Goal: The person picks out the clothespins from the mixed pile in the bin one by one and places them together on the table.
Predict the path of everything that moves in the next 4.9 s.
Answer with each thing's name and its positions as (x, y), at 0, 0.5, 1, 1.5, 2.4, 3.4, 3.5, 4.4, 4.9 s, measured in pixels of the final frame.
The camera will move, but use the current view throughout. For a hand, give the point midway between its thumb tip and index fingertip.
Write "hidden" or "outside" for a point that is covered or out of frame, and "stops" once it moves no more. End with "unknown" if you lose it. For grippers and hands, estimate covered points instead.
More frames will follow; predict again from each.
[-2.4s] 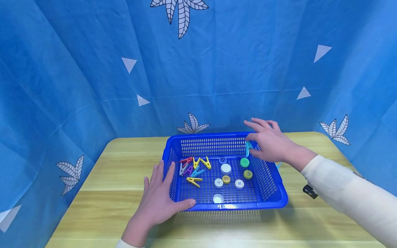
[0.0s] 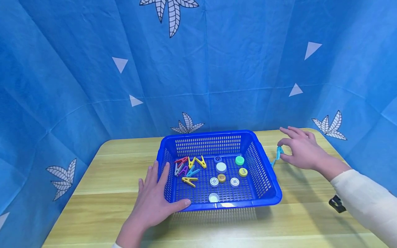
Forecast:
teal clothespin: (279, 152) (283, 155) (282, 158) (282, 160) stops
right hand: (279, 151) (283, 154) (282, 157) (281, 158) (279, 160) (280, 157) (280, 155) (275, 148) (272, 147)

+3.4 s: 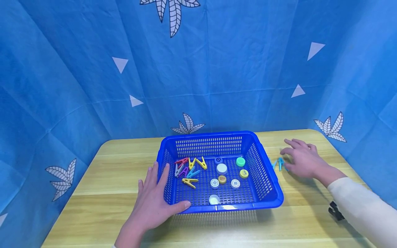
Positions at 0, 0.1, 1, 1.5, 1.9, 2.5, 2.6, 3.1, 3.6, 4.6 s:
right hand: (281, 159) (281, 157) (277, 150) (273, 149) (270, 147) (259, 144) (257, 144) (253, 143) (247, 141) (228, 140)

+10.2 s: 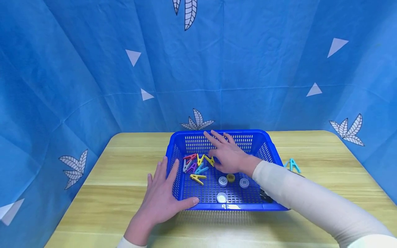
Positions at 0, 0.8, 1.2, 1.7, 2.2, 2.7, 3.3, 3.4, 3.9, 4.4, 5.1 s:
yellow clothespin: (210, 161) (210, 161) (211, 161) (210, 160) (209, 158) (209, 156) (207, 151) (207, 150) (209, 145) (211, 141) (217, 138)
right hand: (213, 161) (213, 163) (213, 164) (213, 164) (211, 161) (210, 159) (209, 154) (209, 153) (211, 149) (213, 145) (219, 142)

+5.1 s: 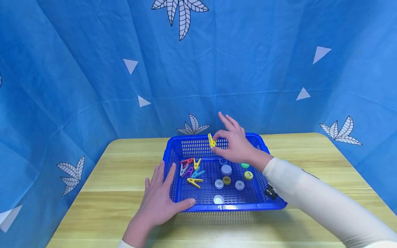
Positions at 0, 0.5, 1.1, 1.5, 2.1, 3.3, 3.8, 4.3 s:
yellow clothespin: (212, 141) (214, 137) (220, 134) (225, 132) (234, 132) (252, 141) (259, 144) (266, 145)
right hand: (214, 145) (217, 142) (223, 139) (228, 137) (236, 137) (254, 145) (261, 148) (268, 150)

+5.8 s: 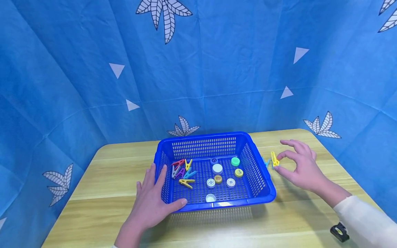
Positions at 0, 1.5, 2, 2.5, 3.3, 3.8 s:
yellow clothespin: (275, 160) (272, 177) (274, 182) stops
right hand: (276, 165) (272, 182) (272, 184) (274, 184) (274, 179) (276, 173)

